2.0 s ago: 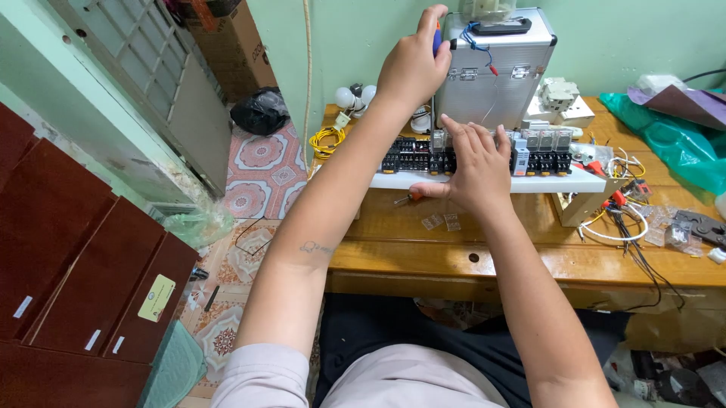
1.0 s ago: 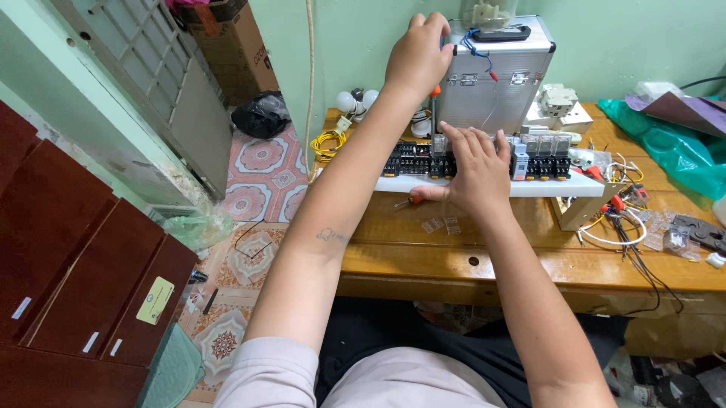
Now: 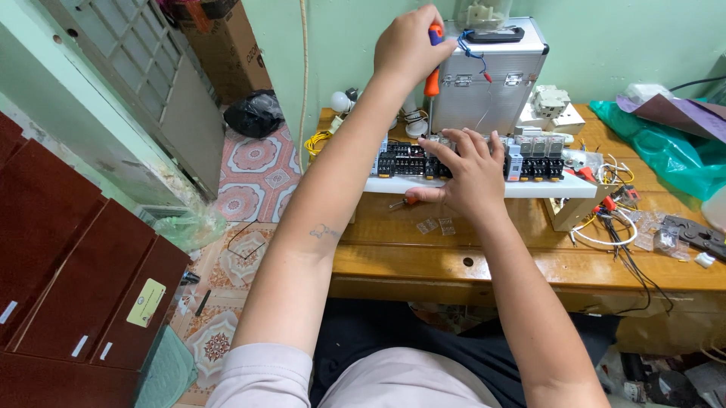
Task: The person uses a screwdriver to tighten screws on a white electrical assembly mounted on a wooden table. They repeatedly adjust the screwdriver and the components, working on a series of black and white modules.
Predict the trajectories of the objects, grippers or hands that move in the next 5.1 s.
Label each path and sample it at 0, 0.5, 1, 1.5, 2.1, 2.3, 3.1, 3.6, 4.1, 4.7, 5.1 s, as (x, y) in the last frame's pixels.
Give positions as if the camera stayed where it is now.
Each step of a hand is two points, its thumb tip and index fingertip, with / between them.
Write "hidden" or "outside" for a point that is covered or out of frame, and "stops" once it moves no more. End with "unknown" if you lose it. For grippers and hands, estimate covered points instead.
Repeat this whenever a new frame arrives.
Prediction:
left hand: (451, 42)/(437, 34) (455, 30)/(450, 37) (450, 29)/(440, 42) (452, 40)/(441, 36) (439, 56)/(438, 37) (446, 61)/(444, 35) (441, 51)/(435, 8) (447, 56)/(443, 16) (452, 64)/(452, 24) (457, 37)/(454, 32) (466, 27)/(442, 31)
right hand: (407, 194)/(422, 143) (407, 194)/(425, 144) (406, 194)/(425, 145) (406, 195)/(424, 142) (406, 195)/(424, 141) (408, 195)/(424, 139) (407, 194)/(425, 134) (407, 194)/(438, 126) (407, 195)/(441, 125) stops

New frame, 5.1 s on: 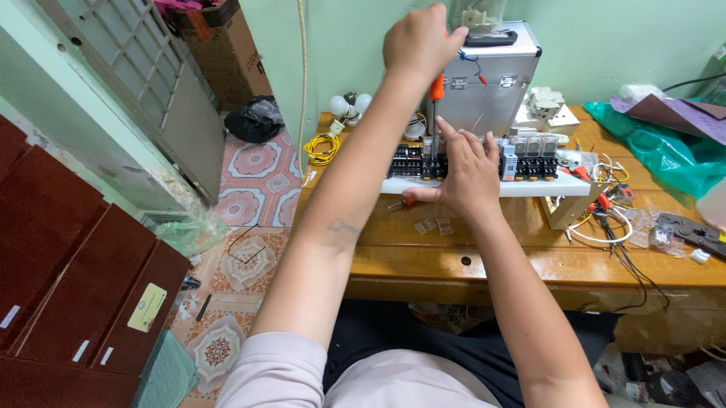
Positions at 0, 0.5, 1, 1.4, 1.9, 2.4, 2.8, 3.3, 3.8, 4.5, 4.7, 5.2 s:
large blue and orange screwdriver: (437, 94) (439, 94) (446, 95) (439, 95) (437, 95) (440, 95) (439, 94) (435, 93) (419, 94) (420, 98) stops
left hand: (460, 29)/(436, 33) (471, 23)/(469, 10) (468, 41)/(459, 38) (460, 43)/(455, 31) (444, 54)/(454, 27) (474, 62)/(457, 38) (463, 67)/(459, 31) (441, 57)/(451, 19) (428, 55)/(421, 21) (425, 59)/(423, 28) (429, 60)/(430, 28) (431, 56)/(432, 21)
right hand: (404, 196)/(441, 121) (403, 195)/(430, 129) (402, 196)/(433, 127) (402, 195)/(431, 127) (402, 195)/(431, 126) (402, 194)/(432, 125) (402, 194)/(433, 124) (402, 193)/(435, 124) (403, 195)/(435, 125) (402, 194)/(420, 132) (402, 194)/(423, 132) (401, 194)/(425, 128)

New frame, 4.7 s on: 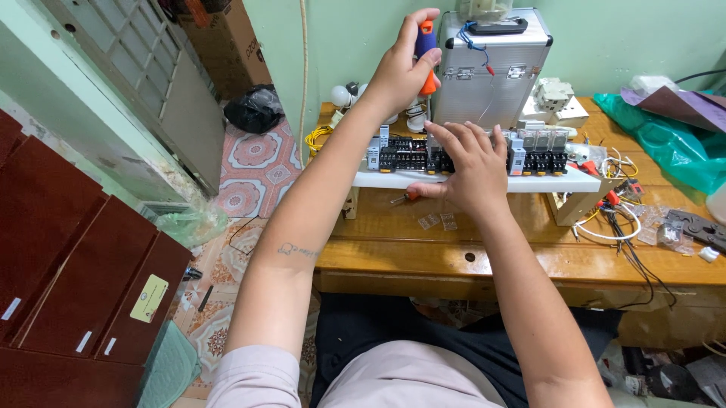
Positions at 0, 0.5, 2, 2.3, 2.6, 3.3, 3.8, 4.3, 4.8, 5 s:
large blue and orange screwdriver: (429, 91) (432, 89) (435, 95) (435, 96) (433, 94) (437, 93) (432, 98) (434, 100) (440, 100) (443, 99)
left hand: (436, 50)/(438, 16) (439, 46)/(440, 9) (447, 62)/(454, 33) (450, 58)/(459, 23) (446, 41)/(447, 13) (475, 54)/(447, 34) (451, 57)/(443, 9) (425, 137)/(423, 111) (413, 220)/(419, 219) (421, 224)/(426, 222)
right hand: (407, 190)/(429, 126) (406, 190)/(431, 122) (406, 189)/(435, 128) (406, 190)/(435, 127) (406, 191)/(436, 126) (409, 190)/(440, 125) (425, 125)/(433, 126) (434, 126)/(434, 125) (436, 127)/(428, 120) (428, 131)/(430, 121)

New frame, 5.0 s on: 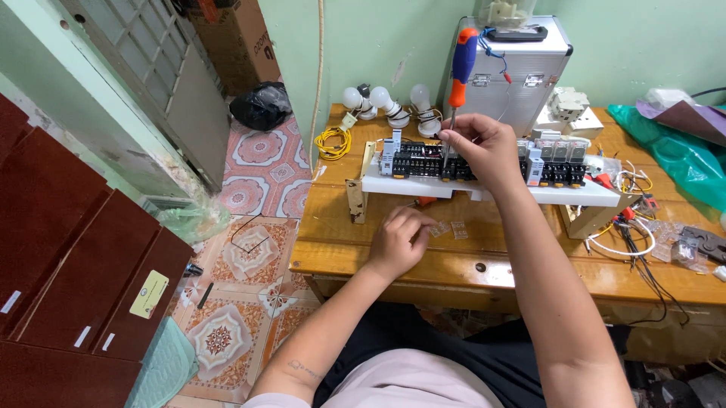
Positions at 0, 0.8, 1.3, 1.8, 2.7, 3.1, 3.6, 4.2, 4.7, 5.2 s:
large blue and orange screwdriver: (457, 102) (459, 100) (466, 101) (475, 98) (460, 104) stops
left hand: (429, 227)/(434, 225) (430, 231)/(435, 229) (429, 231)/(435, 231) (430, 233)/(434, 232) (431, 234)/(435, 232) (431, 235)/(436, 234) (433, 232)/(440, 232) (473, 65)/(491, 22) (478, 59)/(455, 56) (489, 49)/(484, 38)
right hand: (441, 134)/(443, 124) (452, 131)/(445, 111) (453, 131)/(452, 115) (458, 126)/(463, 112) (449, 133)/(457, 120) (450, 132)/(446, 117) (447, 131)/(448, 121) (450, 134)/(449, 127) (445, 137)/(448, 136) (450, 136)/(451, 139)

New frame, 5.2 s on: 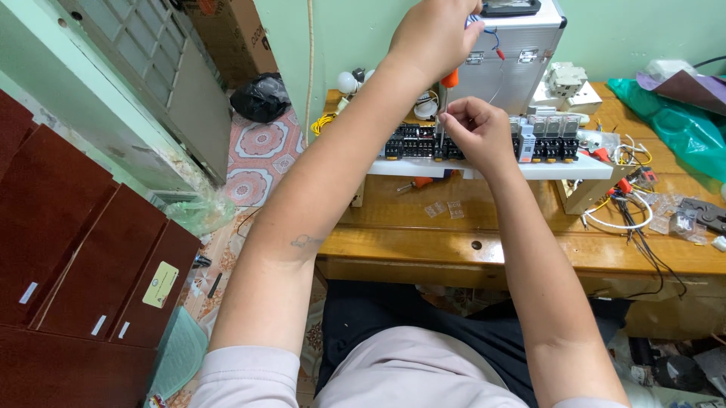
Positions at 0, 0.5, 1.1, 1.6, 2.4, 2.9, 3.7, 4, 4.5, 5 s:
left hand: (480, 24)/(475, 13) (470, 26)/(470, 7) (464, 32)/(460, 9) (451, 26)/(452, 14) (463, 19)/(469, 12) (490, 34)/(464, 11) (470, 12)/(466, 16) (464, 28)/(470, 10) (480, 55)/(471, 1) (465, 39)/outside
right hand: (443, 116)/(444, 119) (438, 117)/(440, 118) (447, 110)/(444, 107) (432, 171)/(466, 112) (433, 172)/(458, 125) (432, 171)/(457, 126) (433, 171)/(458, 128) (433, 171)/(457, 131) (431, 172)/(451, 139) (431, 171)/(449, 139)

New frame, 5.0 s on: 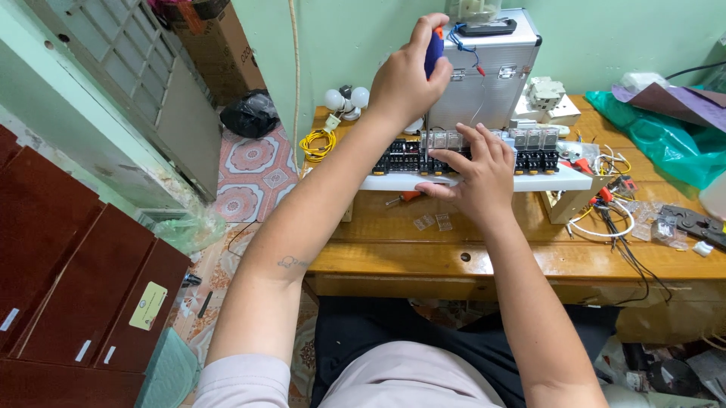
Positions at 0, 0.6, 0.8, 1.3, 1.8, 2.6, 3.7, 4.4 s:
left hand: (444, 61)/(444, 24) (461, 68)/(442, 26) (453, 56)/(443, 12) (443, 48)/(431, 9) (440, 53)/(430, 17) (446, 47)/(437, 11) (440, 55)/(438, 21) (435, 45)/(430, 14)

